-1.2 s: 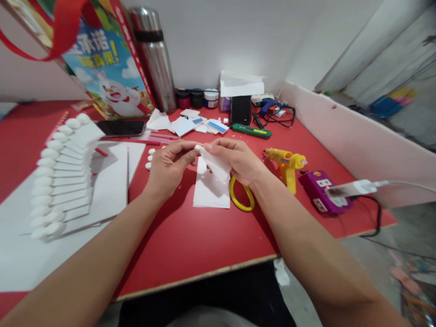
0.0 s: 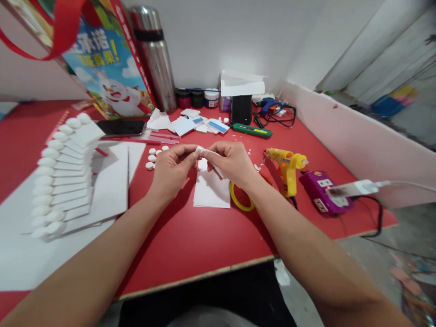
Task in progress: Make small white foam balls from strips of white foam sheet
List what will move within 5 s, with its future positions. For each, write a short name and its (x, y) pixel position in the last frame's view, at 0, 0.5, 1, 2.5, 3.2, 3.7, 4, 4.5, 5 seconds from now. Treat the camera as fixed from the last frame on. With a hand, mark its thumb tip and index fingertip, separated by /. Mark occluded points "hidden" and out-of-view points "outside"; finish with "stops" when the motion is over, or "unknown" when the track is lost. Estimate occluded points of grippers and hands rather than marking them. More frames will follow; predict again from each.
small white foam ball wrapped in a thin white sheet: (200, 151) (205, 148) (203, 150) (200, 148) (207, 144) (201, 148) (205, 150) (202, 147) (205, 146)
left hand: (202, 153)/(203, 149) (206, 153)/(210, 147) (202, 153)/(210, 151) (201, 151)/(205, 147) (204, 152)/(211, 143) (200, 151)/(206, 148) (203, 152)/(208, 149) (204, 151)/(205, 148) (204, 152)/(209, 145)
right hand: (199, 150)/(208, 164) (205, 149)/(209, 163) (202, 151)/(206, 165) (198, 151)/(212, 168) (206, 145)/(211, 163) (202, 139)/(204, 162) (206, 141)/(205, 154) (207, 148)/(208, 161) (207, 146)/(205, 160)

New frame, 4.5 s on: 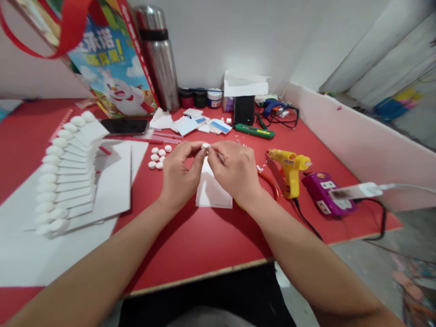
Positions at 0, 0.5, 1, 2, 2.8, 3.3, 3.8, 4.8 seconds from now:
right hand: (211, 148)/(211, 161) (211, 146)/(209, 160) (205, 149)/(207, 162) (207, 152)/(214, 167) (210, 146)/(208, 155) (213, 136)/(207, 149) (210, 149)/(211, 157) (212, 136)/(205, 151)

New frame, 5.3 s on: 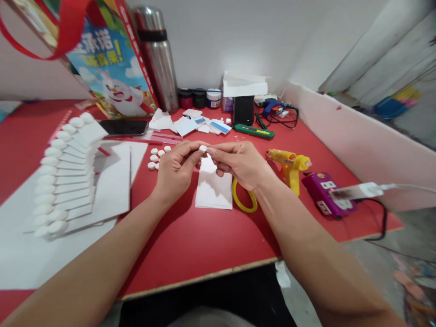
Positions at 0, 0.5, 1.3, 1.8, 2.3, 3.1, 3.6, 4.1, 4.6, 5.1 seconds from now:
left hand: (204, 152)/(211, 148) (204, 149)/(210, 144) (204, 151)/(212, 149) (202, 151)/(209, 146) (207, 155)/(210, 150) (201, 152)/(209, 148) (202, 152)/(209, 149) (208, 154)/(210, 144) (209, 156)/(205, 152) (207, 153)/(202, 147)
right hand: (206, 149)/(207, 157) (207, 152)/(205, 159) (204, 148)/(207, 159) (205, 152)/(206, 166) (209, 153)/(209, 163) (208, 144)/(206, 154) (207, 151)/(209, 160) (209, 154)/(210, 163) (211, 154)/(204, 155) (208, 153)/(202, 159)

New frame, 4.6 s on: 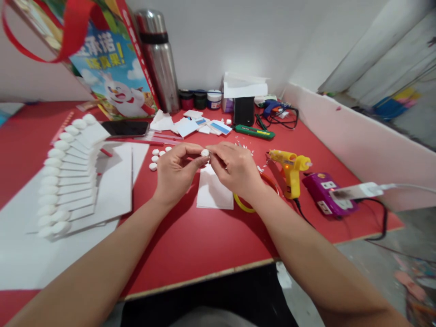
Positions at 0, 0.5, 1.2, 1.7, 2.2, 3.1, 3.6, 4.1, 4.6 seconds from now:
small white foam ball wrapped in a thin white sheet: (205, 153) (203, 150) (205, 157) (210, 158) (207, 157) (206, 155) (209, 160) stops
left hand: (210, 157)/(206, 152) (208, 154)/(203, 147) (211, 160)/(208, 156) (211, 157)/(211, 154) (208, 158)/(214, 154) (211, 156)/(208, 152) (211, 162)/(213, 155) (213, 160)/(214, 160) (218, 164)/(215, 161)
right hand: (212, 155)/(205, 156) (210, 154)/(203, 160) (211, 159)/(209, 167) (217, 136)/(219, 154) (211, 156)/(216, 158) (211, 159)/(211, 159) (213, 162)/(215, 163) stops

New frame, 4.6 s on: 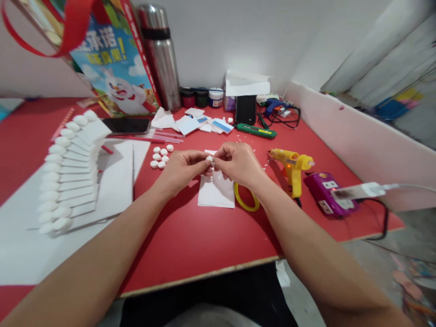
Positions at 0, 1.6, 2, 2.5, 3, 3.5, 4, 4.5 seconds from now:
yellow hot glue gun: (294, 166) hidden (269, 174) (260, 178) stops

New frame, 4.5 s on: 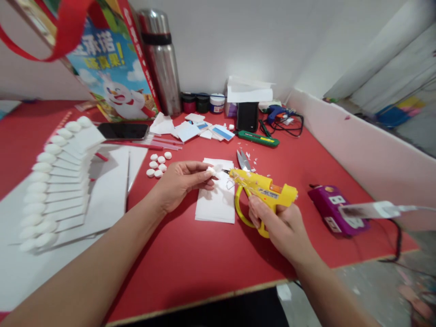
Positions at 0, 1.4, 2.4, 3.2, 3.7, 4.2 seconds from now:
yellow hot glue gun: (266, 193) (296, 177) stops
right hand: (252, 196)/(258, 219) (242, 165)/(235, 163) (226, 170)/(224, 175) (223, 171)/(221, 179) (222, 171)/(219, 179) (225, 173)/(218, 181)

